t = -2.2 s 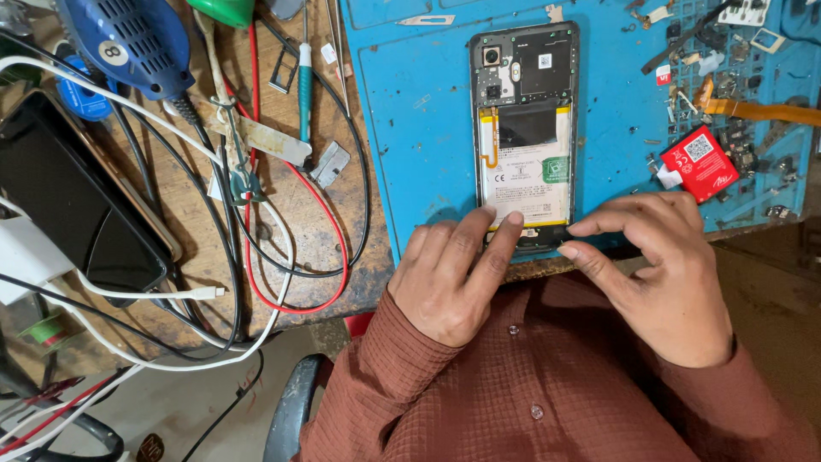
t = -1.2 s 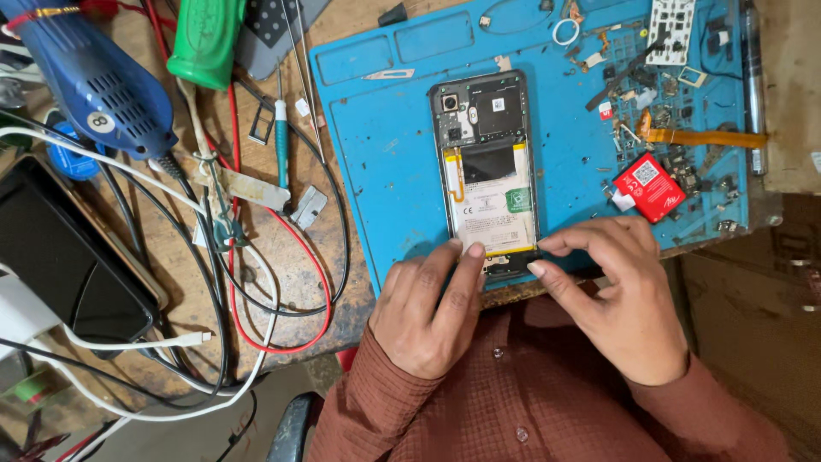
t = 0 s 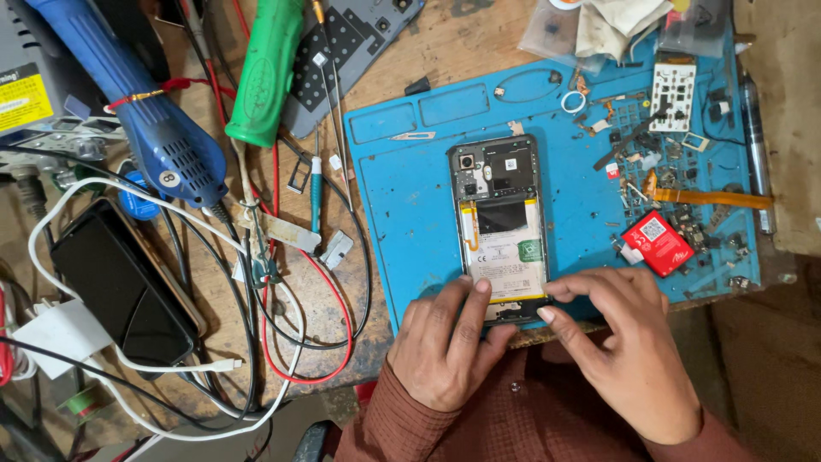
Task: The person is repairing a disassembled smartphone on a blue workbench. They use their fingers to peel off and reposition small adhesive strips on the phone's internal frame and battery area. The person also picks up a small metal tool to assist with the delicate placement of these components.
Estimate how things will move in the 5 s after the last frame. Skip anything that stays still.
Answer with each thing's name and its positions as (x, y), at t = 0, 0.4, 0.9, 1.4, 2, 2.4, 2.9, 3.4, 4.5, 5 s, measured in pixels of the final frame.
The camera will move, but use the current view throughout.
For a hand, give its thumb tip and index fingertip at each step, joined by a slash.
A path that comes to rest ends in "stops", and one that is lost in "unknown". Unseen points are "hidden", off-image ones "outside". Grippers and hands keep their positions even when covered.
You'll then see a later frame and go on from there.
left hand: (505, 331)/(482, 280) (501, 326)/(476, 278) (504, 328)/(478, 277) (501, 326)/(478, 278) (500, 325)/(475, 276) (500, 326)/(477, 277) (403, 323)/(383, 303) (381, 249)/(370, 236) (446, 321)/(431, 311) (453, 311)/(439, 298)
right hand: (547, 316)/(555, 290) (553, 307)/(552, 290) (545, 312)/(551, 293) (541, 315)/(551, 292) (549, 308)/(551, 291) (541, 313)/(550, 290) (540, 332)/(548, 285) (534, 326)/(558, 274) (537, 330)/(559, 298) (529, 328)/(546, 287)

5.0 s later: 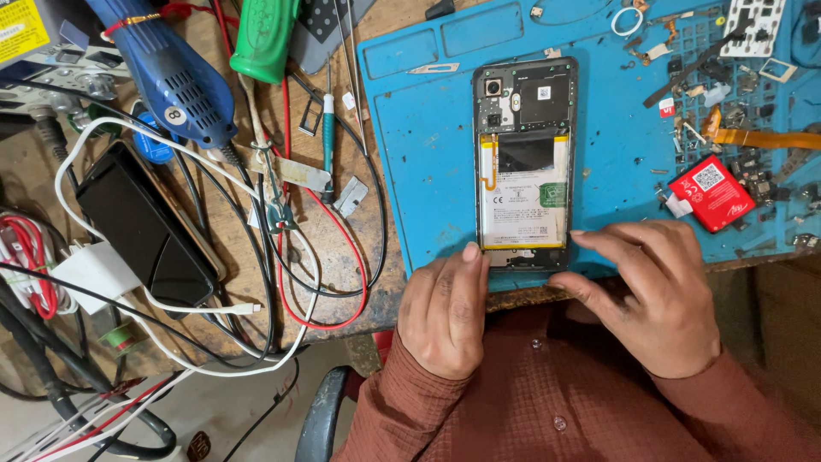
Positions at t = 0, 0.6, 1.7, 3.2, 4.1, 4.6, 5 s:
left hand: (481, 258)/(466, 241) (471, 262)/(461, 241) (467, 262)/(460, 241) (481, 262)/(471, 254) (481, 263)/(474, 244) (449, 245)/(442, 242) (457, 279)/(435, 250)
right hand: (562, 280)/(586, 236) (561, 282)/(584, 235) (561, 281)/(584, 236) (562, 278)/(586, 235) (562, 277)/(585, 233) (561, 278)/(581, 234) (544, 293)/(556, 270)

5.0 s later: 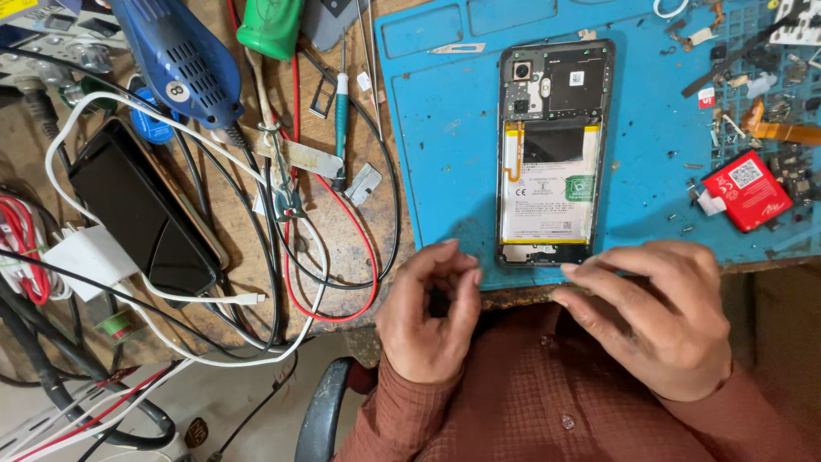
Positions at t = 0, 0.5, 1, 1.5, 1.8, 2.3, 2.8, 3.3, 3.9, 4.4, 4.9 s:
left hand: (469, 276)/(448, 244) (499, 311)/(473, 273) (436, 267)/(418, 249) (442, 266)/(424, 250) (444, 268)/(429, 254) (446, 269)/(431, 253) (450, 268)/(432, 254) (495, 302)/(480, 281) (520, 331)/(509, 309) (510, 335)/(519, 309) (518, 314)/(508, 304)
right hand: (559, 292)/(575, 269) (531, 328)/(530, 303) (534, 274)/(530, 256) (524, 272)/(517, 249) (522, 270)/(520, 247) (521, 269)/(519, 246) (532, 272)/(526, 255) (564, 284)/(572, 276) (565, 315)/(562, 313) (581, 309)/(562, 310) (567, 326)/(553, 313)

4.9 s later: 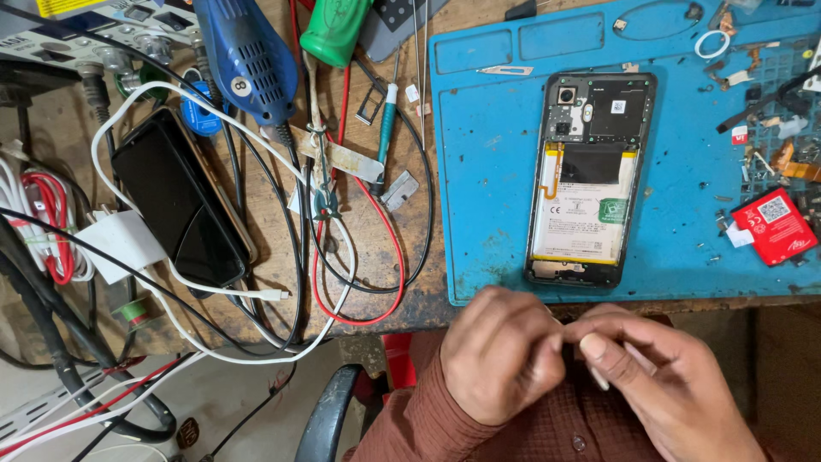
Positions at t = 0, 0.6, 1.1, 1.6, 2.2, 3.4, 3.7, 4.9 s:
left hand: (554, 329)/(546, 318) (527, 280)/(531, 256) (527, 278)/(531, 262) (526, 273)/(530, 260) (516, 274)/(519, 255) (591, 354)/(588, 362) (581, 343)/(589, 355) (489, 258)/(491, 241)
right hand: (593, 348)/(578, 335) (581, 305)/(631, 246) (579, 308)/(621, 253) (578, 309)/(621, 261) (579, 308)/(623, 265) (601, 372)/(621, 351) (593, 356)/(610, 347) (605, 286)/(629, 273)

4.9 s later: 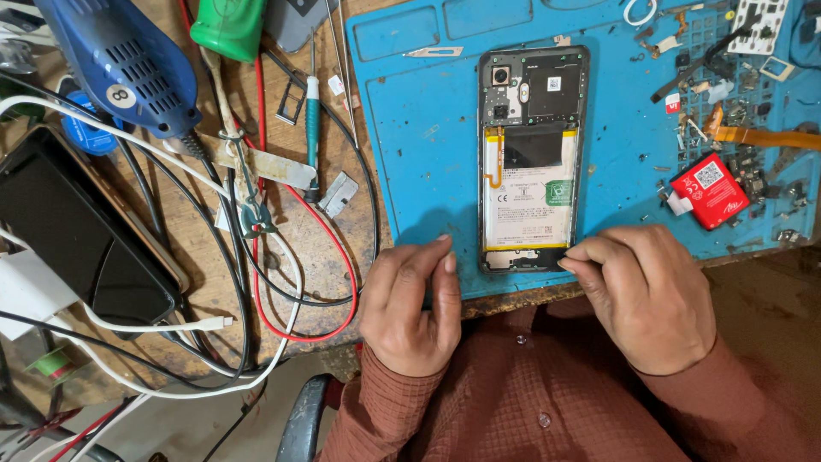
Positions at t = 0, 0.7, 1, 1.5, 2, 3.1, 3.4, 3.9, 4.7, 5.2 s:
left hand: (441, 256)/(440, 239) (442, 257)/(440, 239) (444, 258)/(442, 240) (445, 257)/(443, 239) (444, 256)/(443, 240) (445, 255)/(444, 238) (445, 253)/(444, 238) (446, 253)/(445, 236) (497, 265)/(461, 224) (513, 271)/(469, 218)
right hand: (562, 265)/(584, 251) (577, 258)/(608, 236) (568, 257)/(596, 234) (568, 253)/(589, 232) (577, 255)/(591, 233) (566, 257)/(588, 230) (569, 254)/(589, 229) (573, 252)/(588, 228) (576, 245)/(590, 224) (565, 270)/(585, 224)

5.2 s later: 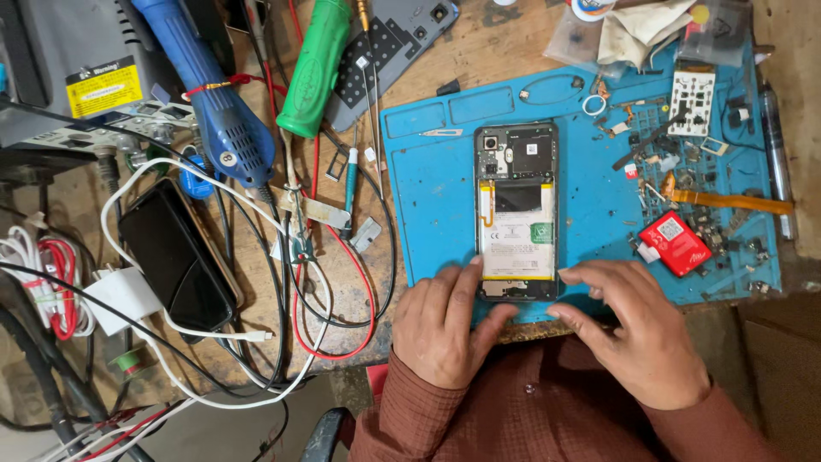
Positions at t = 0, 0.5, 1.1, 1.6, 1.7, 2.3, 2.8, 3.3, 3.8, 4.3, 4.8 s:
teal precision screwdriver: (350, 180) (350, 180) (350, 180) (350, 180) (346, 172) (322, 194) (370, 236) stops
gold precision screwdriver: (363, 15) (363, 15) (363, 15) (363, 15) (363, 15) (363, 15) (363, 15) hidden hidden hidden (352, 51)
left hand: (508, 309)/(471, 260) (322, 211)/(312, 198) (304, 297)/(288, 292) (351, 217)/(328, 196) (352, 205)/(330, 178) (322, 218)/(328, 186) (340, 183)/(334, 160) outside outside outside (378, 38)/(374, 24)
right hand: (557, 314)/(570, 274) (541, 292)/(568, 262) (533, 288)/(568, 249) (544, 284)/(574, 253) (546, 285)/(575, 255) (547, 287)/(573, 258) (548, 280)/(569, 255) (552, 281)/(574, 256) stops

